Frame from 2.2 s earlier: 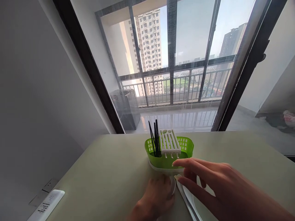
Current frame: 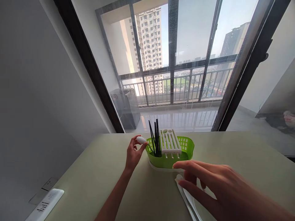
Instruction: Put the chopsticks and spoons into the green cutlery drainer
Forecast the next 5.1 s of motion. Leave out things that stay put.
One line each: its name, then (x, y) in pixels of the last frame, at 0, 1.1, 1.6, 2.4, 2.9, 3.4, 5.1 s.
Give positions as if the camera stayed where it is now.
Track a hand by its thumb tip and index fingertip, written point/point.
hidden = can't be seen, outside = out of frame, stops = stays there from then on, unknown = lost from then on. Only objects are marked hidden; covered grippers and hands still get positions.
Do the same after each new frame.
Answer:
white plastic spoon: (186, 201) (186, 201) (181, 195) (172, 186) (137, 141) (147, 146) (146, 145)
left hand: (147, 142)/(142, 137) (167, 175)/(170, 173) unknown
right hand: (183, 181)/(175, 172) (183, 178)/(175, 170) (185, 178)/(175, 170) (189, 176)/(179, 166) (186, 177)/(178, 168) stops

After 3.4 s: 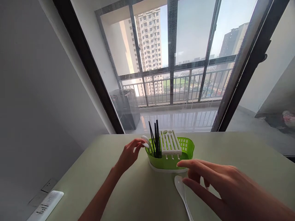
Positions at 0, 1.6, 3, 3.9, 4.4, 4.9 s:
green cutlery drainer: (170, 155) (170, 155) (170, 155) (170, 155) (170, 155) (173, 148)
white plastic spoon: (183, 198) hidden (151, 154) (182, 142) stops
right hand: (188, 181)/(179, 171) (188, 179)/(180, 170) (179, 166)/(173, 163) (174, 151)/(170, 151) (163, 152)/(166, 137) (175, 141)/(174, 131)

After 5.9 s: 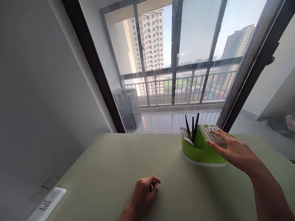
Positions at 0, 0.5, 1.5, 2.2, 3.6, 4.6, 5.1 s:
right hand: (209, 138)/(211, 131) (176, 171)/(171, 170) (172, 182)/(169, 182) (180, 175)/(180, 179) (200, 182)/(196, 186) (216, 178)/(212, 182) (218, 164)/(226, 153)

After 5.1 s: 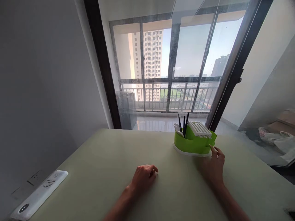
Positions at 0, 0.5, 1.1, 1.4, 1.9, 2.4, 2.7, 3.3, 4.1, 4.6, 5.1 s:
green cutlery drainer: (195, 141) (194, 144) (176, 152) (167, 159) stops
bunch of black chopsticks: (183, 126) (183, 126) (183, 126) (183, 126) (183, 126) (155, 143) (155, 143) (136, 126) (93, 195) (99, 197) (99, 197)
left hand: (152, 173)/(158, 173) (152, 173)/(158, 173) (147, 162)/(149, 161) (139, 154)/(142, 155) (132, 139)/(136, 141) (160, 134)/(156, 129) (162, 133)/(159, 131) (125, 111)/(126, 113) (115, 161)/(110, 156) unknown
right hand: (202, 155)/(209, 146) (199, 156)/(205, 151) (185, 167)/(186, 160) (184, 176)/(179, 170) (189, 175)/(182, 169) (195, 168)/(198, 164) (194, 166)/(197, 164) (194, 167)/(195, 164) (192, 169)/(192, 167) stops

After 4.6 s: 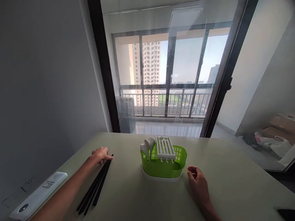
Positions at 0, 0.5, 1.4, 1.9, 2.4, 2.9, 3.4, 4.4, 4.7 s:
white plastic spoon: (152, 146) (152, 146) (153, 147) (149, 145) (133, 142) (116, 174) (114, 181) (128, 181) (128, 181)
white plastic spoon: (147, 147) (147, 147) hidden hidden (132, 143) (114, 174) (111, 184) (117, 185) (117, 185)
white plastic spoon: (145, 150) (145, 150) hidden hidden (130, 141) (112, 173) (106, 181) (110, 177) (111, 176)

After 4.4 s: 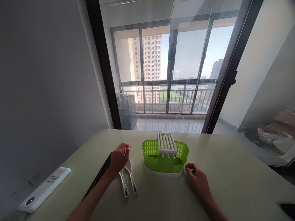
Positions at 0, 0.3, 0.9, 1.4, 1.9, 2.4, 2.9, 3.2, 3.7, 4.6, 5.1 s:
green cutlery drainer: (165, 157) (165, 157) (147, 142) (126, 137) (122, 138) stops
left hand: (128, 146)/(130, 150) (161, 171)/(165, 162) (151, 145)/(153, 141) (125, 137)/(128, 136) (142, 152)/(144, 149) (174, 170)/(175, 161) (169, 170)/(172, 165) stops
right hand: (187, 168)/(185, 169) (187, 169)/(185, 169) (187, 169)/(185, 169) (186, 169)/(185, 170) (183, 169)/(180, 170) (174, 158)/(172, 155) (175, 154)/(173, 152) stops

